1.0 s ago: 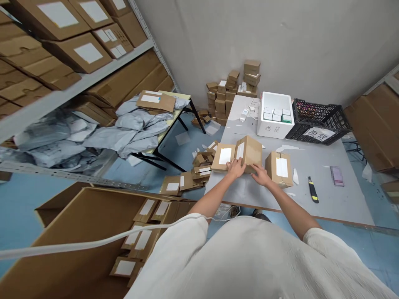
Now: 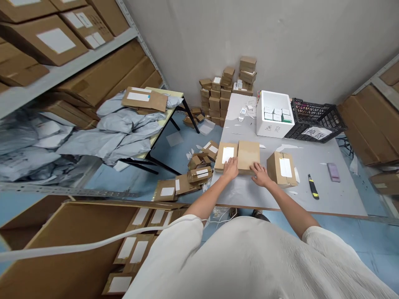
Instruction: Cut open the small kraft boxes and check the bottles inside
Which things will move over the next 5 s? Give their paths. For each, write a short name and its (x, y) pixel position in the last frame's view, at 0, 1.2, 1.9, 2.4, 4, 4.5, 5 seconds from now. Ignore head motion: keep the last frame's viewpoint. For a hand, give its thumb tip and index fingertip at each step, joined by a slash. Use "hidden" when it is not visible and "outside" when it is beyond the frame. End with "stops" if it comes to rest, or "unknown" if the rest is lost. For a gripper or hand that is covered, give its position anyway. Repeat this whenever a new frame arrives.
taped kraft box with white labels: (282, 169) (287, 165) (286, 165) (287, 162) (295, 166) (292, 174) (295, 167)
left hand: (235, 168)/(237, 157) (294, 177)/(295, 169) (286, 162)/(288, 157) (286, 159)/(283, 152) (297, 162)/(289, 160) (293, 171)/(290, 165) (296, 167)/(291, 156)
right hand: (252, 177)/(249, 166) (308, 168)/(301, 162) (299, 175)/(295, 172) (304, 172)/(302, 170) (324, 165)/(319, 164) (316, 173)/(313, 168) (320, 169)/(319, 159)

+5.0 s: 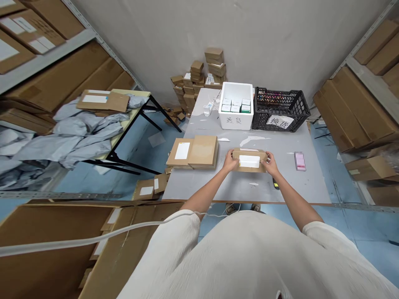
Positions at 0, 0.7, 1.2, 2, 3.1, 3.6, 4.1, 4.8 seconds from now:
taped kraft box with white labels: (249, 161) (249, 164) (249, 167) (254, 160) (235, 159) (242, 159) (260, 158) (237, 157)
left hand: (237, 161)/(234, 149) (235, 162)/(233, 157) (241, 164)/(235, 154) (241, 164)/(238, 156) (231, 163)/(232, 154) (230, 164)/(234, 155) (254, 163)/(260, 157) (231, 157)/(228, 155)
right hand: (262, 161)/(265, 151) (263, 163)/(265, 160) (260, 165)/(264, 156) (267, 164)/(268, 159) (242, 162)/(248, 155) (248, 162)/(255, 155) (268, 160)/(270, 156) (248, 164)/(250, 161)

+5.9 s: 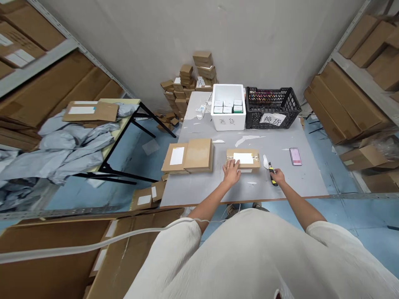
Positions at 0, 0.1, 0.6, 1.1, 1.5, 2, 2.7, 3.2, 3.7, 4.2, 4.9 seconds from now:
black and yellow utility knife: (272, 174) (274, 173) (275, 169) (282, 161) (249, 160) (234, 164) (233, 162) (242, 161) (257, 158) (275, 158) (283, 160)
left hand: (238, 170)/(240, 162) (241, 174)/(242, 164) (244, 176)/(246, 164) (243, 178)/(245, 165) (238, 181)/(242, 166) (233, 184)/(238, 169) (233, 183)/(238, 169) (233, 183)/(239, 168) (237, 182)/(241, 168) (242, 180)/(243, 168) (257, 170)/(255, 162)
right hand: (270, 172)/(273, 170) (271, 174)/(275, 171) (273, 175)/(277, 170) (278, 165)/(278, 165) (253, 161)/(251, 159) (238, 164)/(237, 162) (238, 162)/(238, 163) (245, 161)/(246, 162) (258, 159)/(257, 161) (276, 160)/(275, 161) (282, 163)/(279, 165)

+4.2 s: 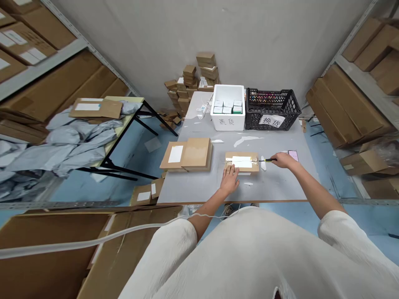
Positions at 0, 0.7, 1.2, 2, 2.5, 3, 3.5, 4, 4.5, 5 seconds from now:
black and yellow utility knife: (269, 159) (276, 163) (271, 162) (274, 165) (269, 164) (267, 163) (266, 156) (248, 154) (251, 161) (257, 153)
left hand: (237, 180)/(238, 168) (252, 171)/(251, 163) (252, 174)/(253, 162) (252, 171)/(252, 160) (247, 161)/(251, 153) (247, 160)/(250, 151) (248, 163)/(248, 155) (237, 169)/(236, 162) (237, 163)/(237, 157) (248, 173)/(248, 156)
right hand: (271, 162)/(270, 162) (277, 165)/(274, 167) (274, 164)/(272, 165) (273, 165)/(274, 168) (270, 167)/(268, 164) (269, 166)/(267, 162) (268, 160)/(267, 156) (251, 157)/(250, 155) (252, 165)/(252, 163) (257, 157)/(258, 156)

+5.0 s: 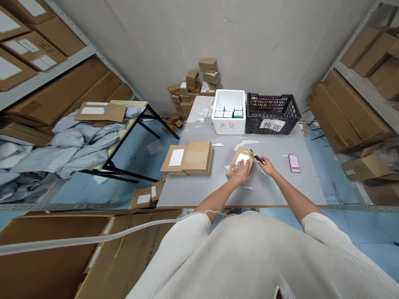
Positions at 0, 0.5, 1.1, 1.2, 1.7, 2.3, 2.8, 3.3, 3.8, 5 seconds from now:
black and yellow utility knife: (257, 158) (256, 165) (265, 166) (262, 165) (261, 169) (265, 166) (262, 171) (267, 166) (259, 165) (266, 165)
left hand: (248, 177)/(248, 161) (245, 177)/(249, 167) (245, 177)/(250, 168) (245, 178)/(250, 168) (245, 179)/(250, 169) (244, 167)/(247, 160) (241, 168)/(245, 158) (240, 168)/(245, 158) (239, 177)/(236, 162) (230, 169)/(228, 159)
right hand: (257, 161)/(258, 160) (255, 166)/(256, 167) (266, 169)/(266, 170) (265, 168)/(265, 170) (264, 172)/(266, 174) (267, 167)/(266, 169) (264, 174)/(261, 168) (268, 172)/(267, 166) (260, 170)/(260, 165) (262, 166)/(265, 165)

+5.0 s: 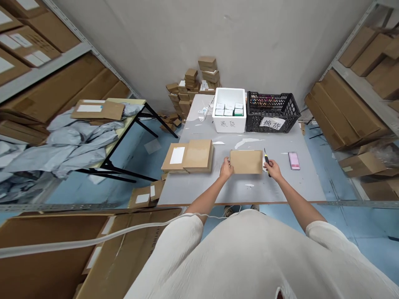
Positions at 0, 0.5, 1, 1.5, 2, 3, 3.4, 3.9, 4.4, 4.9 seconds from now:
taped kraft box with white labels: (246, 162) (245, 157) (245, 167) (246, 166) (243, 160) (237, 162) (238, 162) (243, 162) (246, 162) (246, 162)
black and yellow utility knife: (267, 161) (261, 161) (265, 162) (265, 157) (256, 154) (235, 158) (237, 158) (261, 160) (271, 161) (273, 161)
left hand: (232, 165)/(230, 156) (233, 169)/(232, 159) (232, 172)/(229, 165) (229, 167)/(229, 159) (235, 172)/(239, 162) (229, 181)/(236, 167) (229, 180)/(236, 167) (236, 174)/(239, 165) (242, 170)/(243, 163) (248, 169)/(250, 162)
right hand: (264, 162)/(266, 162) (258, 163)/(260, 164) (263, 165)/(264, 165) (262, 158)/(264, 158) (259, 157)/(257, 156) (237, 160)/(237, 160) (238, 160)/(239, 161) (264, 161)/(262, 163) (274, 163)/(273, 164) (275, 164)/(273, 164)

